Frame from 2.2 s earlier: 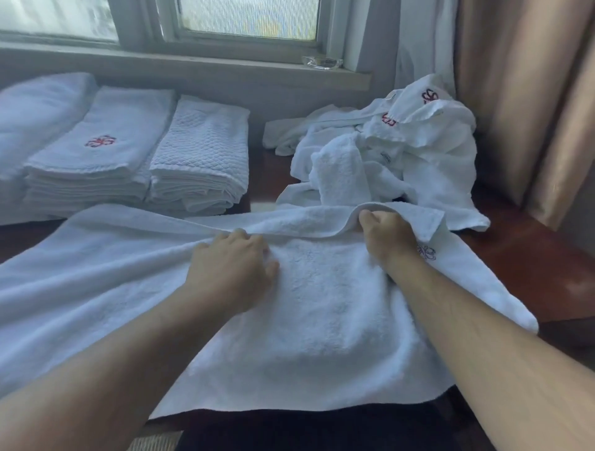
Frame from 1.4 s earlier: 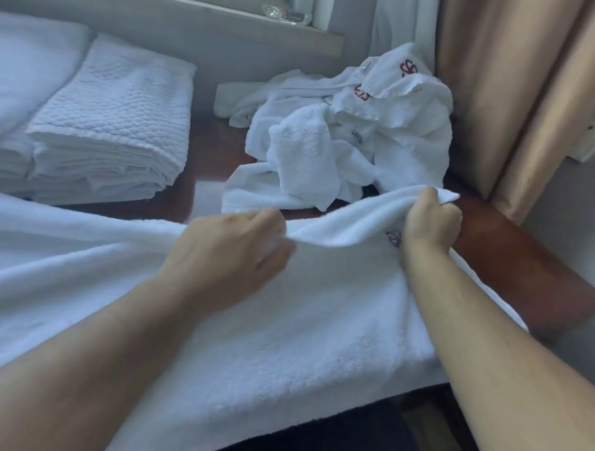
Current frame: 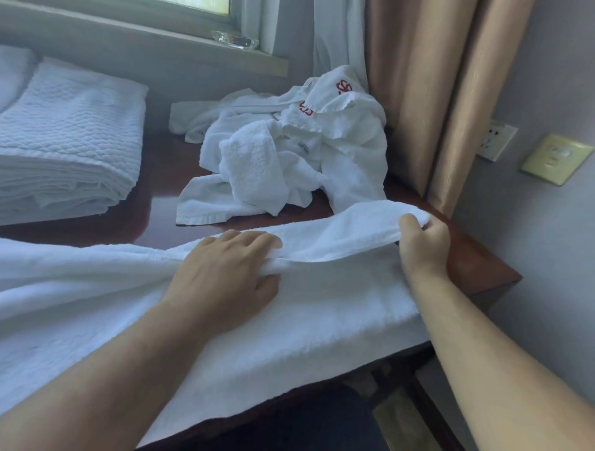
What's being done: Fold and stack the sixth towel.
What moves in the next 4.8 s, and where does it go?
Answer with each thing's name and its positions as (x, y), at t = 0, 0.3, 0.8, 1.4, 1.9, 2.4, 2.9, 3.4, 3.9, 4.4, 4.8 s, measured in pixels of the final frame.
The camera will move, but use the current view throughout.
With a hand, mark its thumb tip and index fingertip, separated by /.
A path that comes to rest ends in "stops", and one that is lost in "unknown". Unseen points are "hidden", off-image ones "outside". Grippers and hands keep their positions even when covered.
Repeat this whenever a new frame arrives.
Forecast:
white towel with purple flower emblem: (232, 339) (234, 344) (241, 339) (225, 332) (115, 374) (95, 346) (56, 373) (43, 381) (22, 393) (29, 387) (17, 377)
left hand: (273, 272)/(273, 253) (263, 278)/(279, 264) (267, 279)/(284, 267) (245, 282)/(241, 243) outside outside outside outside outside outside outside
right hand: (404, 223)/(408, 235) (409, 230)/(413, 218) (370, 209)/(370, 216) (311, 230)/(326, 217) (22, 306)/(86, 248) (67, 277)/(72, 236) (68, 272)/(52, 277) (0, 311)/(11, 289) outside outside outside

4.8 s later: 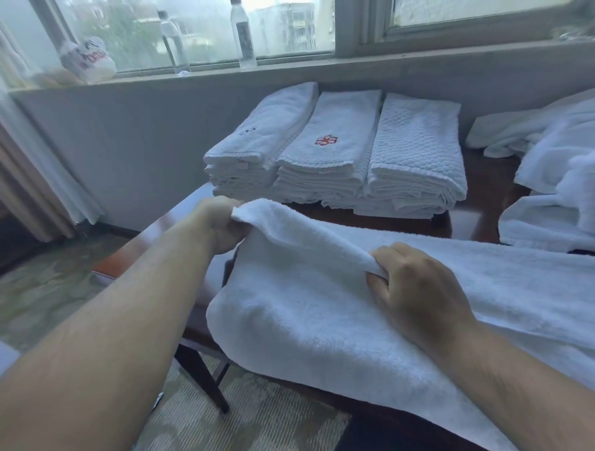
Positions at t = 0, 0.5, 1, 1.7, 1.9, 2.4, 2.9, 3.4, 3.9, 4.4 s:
white towel with purple flower emblem: (381, 325) (378, 314) (379, 316) (381, 320) (376, 321) (369, 326) (373, 326) (389, 317) (501, 315) (480, 303)
left hand: (249, 215)/(262, 206) (231, 245)/(252, 231) (237, 261)/(266, 246) (222, 218)/(216, 211) (205, 205)/(215, 230) (233, 214)/(230, 229) (247, 215)/(239, 204) (354, 269)/(348, 245) (581, 347)/(563, 284) outside
right hand: (371, 268)/(379, 279) (372, 247)/(396, 280) (371, 250)/(395, 279) (373, 249)/(394, 278) (359, 265)/(362, 269) (351, 285)/(346, 279) (354, 281)/(357, 280) (415, 305)/(398, 271) outside outside

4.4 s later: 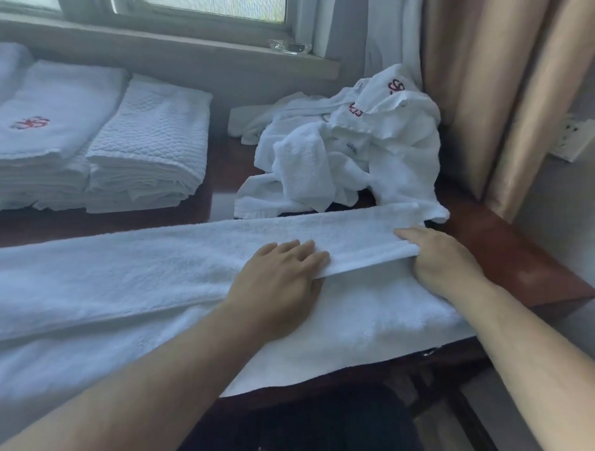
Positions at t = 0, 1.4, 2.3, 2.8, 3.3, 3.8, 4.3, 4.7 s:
white towel with purple flower emblem: (218, 274) (234, 293) (275, 266) (248, 276) (242, 269) (166, 287) (125, 299) (134, 292)
left hand: (321, 269)/(324, 259) (333, 352)/(339, 312) (289, 230)/(297, 201) (242, 256)/(254, 224) (52, 323)/(72, 266) outside outside outside
right hand: (421, 254)/(393, 231) (427, 320)/(423, 305) (426, 210)/(428, 204) (331, 238)/(334, 237) (159, 286)/(146, 283) (64, 309)/(57, 315) (1, 347)/outside (20, 339)/outside

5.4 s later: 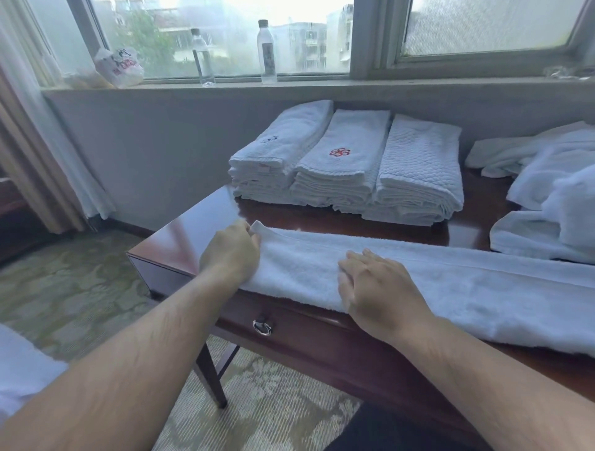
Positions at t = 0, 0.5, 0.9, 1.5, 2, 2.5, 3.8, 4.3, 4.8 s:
white towel with purple flower emblem: (437, 288) (434, 285) (438, 286) (490, 288) (539, 304) (553, 297) outside outside (546, 315)
left hand: (252, 226)/(249, 238) (268, 242)/(234, 248) (268, 238)/(248, 237) (333, 204)/(329, 217) (568, 207)/(560, 225) (484, 243)/(494, 229) (591, 312)/(578, 270) (501, 289)/(518, 279) (391, 356)/(433, 288)
right hand: (344, 274)/(349, 291) (335, 268)/(348, 288) (337, 269)/(342, 286) (380, 206)/(357, 235) outside/(515, 230) (582, 271)/(554, 269) outside (546, 298)/(530, 288) (439, 416)/(445, 308)

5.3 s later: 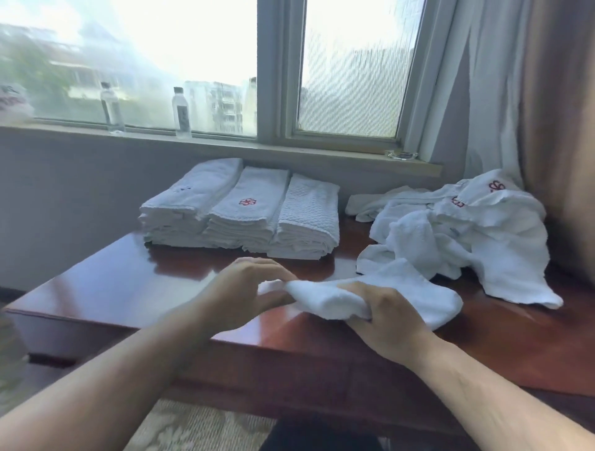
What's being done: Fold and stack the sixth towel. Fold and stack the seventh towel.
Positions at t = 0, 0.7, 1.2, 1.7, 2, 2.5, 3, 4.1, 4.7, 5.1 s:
white towel with purple flower emblem: (377, 288) (323, 199) (327, 208) (311, 212) (313, 216) (314, 208) (310, 210) (307, 204) stops
left hand: (298, 300)/(298, 284) (303, 233)/(309, 229) (309, 208)/(312, 212) (295, 198)/(300, 204) (291, 198)/(296, 205) (309, 205)/(295, 191) (307, 208)/(292, 195) (399, 262)/(389, 244) (410, 246)/(396, 231) (391, 233)/(388, 226)
right hand: (345, 311)/(328, 294) (344, 144)/(343, 138) (344, 153)/(338, 155) (311, 183)/(312, 190) (315, 181)/(318, 191) (305, 179)/(312, 175) (305, 189)/(311, 183) (444, 249)/(439, 257) (438, 233)/(418, 247) (442, 227)/(430, 227)

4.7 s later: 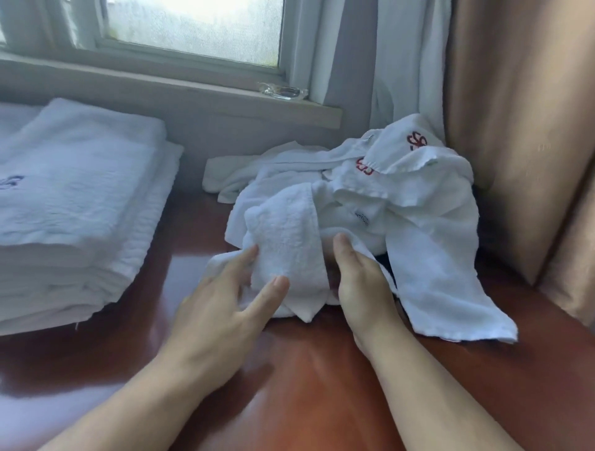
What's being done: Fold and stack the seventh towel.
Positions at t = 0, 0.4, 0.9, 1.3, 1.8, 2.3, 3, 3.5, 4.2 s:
white towel with blue-gray emblem: (297, 251) (307, 256) (283, 300) (294, 322) (311, 323) (302, 317) (245, 322) (265, 330) (261, 321)
left hand: (281, 280)/(262, 233) (236, 253)/(243, 226) (271, 264)/(293, 260) (265, 335)/(270, 326) (305, 318)/(285, 246) (309, 279)/(313, 260) (234, 293)/(250, 286) (303, 258)/(290, 255) (274, 287)/(248, 257)
right hand: (338, 231)/(308, 254) (346, 224)/(323, 224) (284, 261)/(277, 295) (368, 219)/(326, 244) (327, 253)/(311, 256) (390, 224)/(335, 230) (397, 166)/(369, 175) (421, 228)/(376, 225) (341, 227)/(339, 221)

